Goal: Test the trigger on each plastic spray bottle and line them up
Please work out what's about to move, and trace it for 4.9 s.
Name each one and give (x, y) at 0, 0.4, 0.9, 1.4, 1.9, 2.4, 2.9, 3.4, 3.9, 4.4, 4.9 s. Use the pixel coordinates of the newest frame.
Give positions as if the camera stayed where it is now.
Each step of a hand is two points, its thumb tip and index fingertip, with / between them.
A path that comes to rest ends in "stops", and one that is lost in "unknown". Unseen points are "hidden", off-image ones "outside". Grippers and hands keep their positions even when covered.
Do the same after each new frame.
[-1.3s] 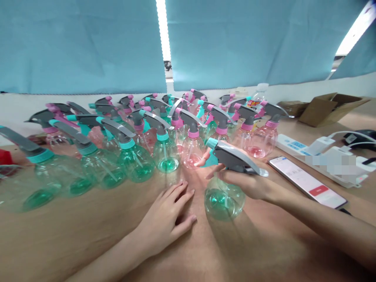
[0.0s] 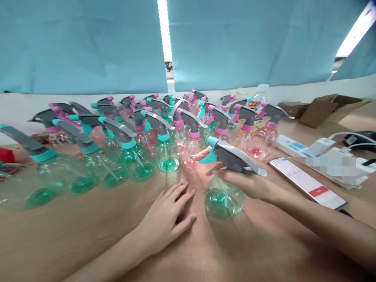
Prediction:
right hand: (216, 172)/(201, 157) (217, 173)/(201, 155) (218, 174)/(199, 154) (215, 175)/(199, 161) (214, 175)/(204, 170) (215, 174)/(206, 169) (217, 174)/(206, 170) (220, 174)/(217, 176) (216, 172)/(202, 163) (217, 172)/(196, 149) (215, 171)/(193, 141)

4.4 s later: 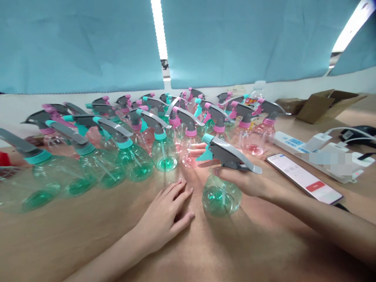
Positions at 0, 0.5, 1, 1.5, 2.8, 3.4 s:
green spray bottle with grey and teal trigger: (223, 179) (223, 180) (223, 180) (223, 180) (224, 179) (202, 188)
left hand: (191, 213)/(193, 190) (192, 213)/(193, 191) (192, 214)/(194, 191) (192, 213)/(194, 190) (189, 211)/(192, 191) (172, 225)/(177, 204)
right hand: (214, 171)/(192, 148) (212, 169)/(189, 140) (213, 168)/(191, 138) (215, 170)/(194, 154) (221, 169)/(199, 162) (191, 178)/(178, 173)

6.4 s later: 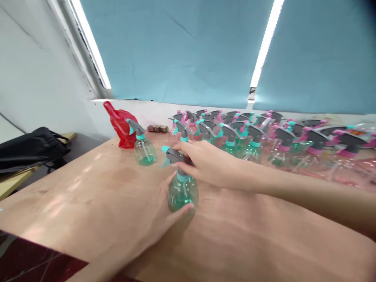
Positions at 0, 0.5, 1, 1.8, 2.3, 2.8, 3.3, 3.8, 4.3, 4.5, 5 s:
green spray bottle with grey and teal trigger: (183, 183) (258, 194) (303, 193) (308, 181) (311, 180) (308, 180) (307, 181) (306, 181) (307, 182) (306, 182) (312, 181)
left hand: (190, 201)/(181, 171) (287, 230)/(266, 184) (338, 225)/(312, 176) (281, 210)/(277, 187) stops
right hand: (178, 163)/(174, 157) (293, 211)/(271, 170) (313, 171)/(309, 166) (310, 157)/(310, 160) (316, 157)/(325, 164) (313, 159)/(304, 152) (309, 160)/(295, 148) (307, 161)/(292, 145) (308, 161)/(295, 150) (307, 161)/(294, 153) (311, 158)/(319, 165)

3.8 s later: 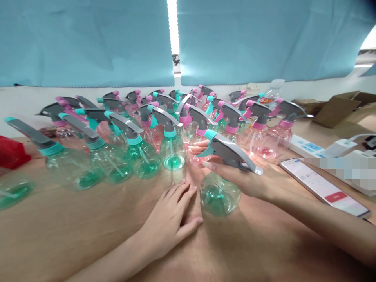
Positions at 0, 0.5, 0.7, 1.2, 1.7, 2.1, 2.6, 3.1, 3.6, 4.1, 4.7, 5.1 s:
right hand: (205, 166)/(193, 144) (206, 165)/(195, 151) (205, 165)/(197, 153) (204, 164)/(215, 171) (205, 164)/(208, 166) (206, 164)/(194, 148) (205, 170)/(188, 138) (204, 175)/(188, 147) (203, 172)/(193, 157) (204, 172)/(188, 152) (207, 172)/(186, 144) (209, 171)/(196, 157)

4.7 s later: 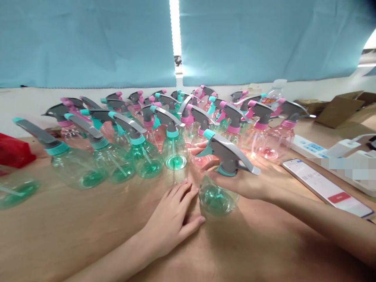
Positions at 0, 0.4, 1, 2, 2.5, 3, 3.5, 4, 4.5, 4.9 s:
right hand: (209, 171)/(189, 144) (212, 170)/(198, 156) (212, 172)/(196, 158) (205, 173)/(192, 150) (206, 173)/(191, 140) (206, 173)/(190, 150) (206, 170)/(191, 136) (207, 171)/(194, 153) (209, 170)/(198, 156) (214, 173)/(213, 165)

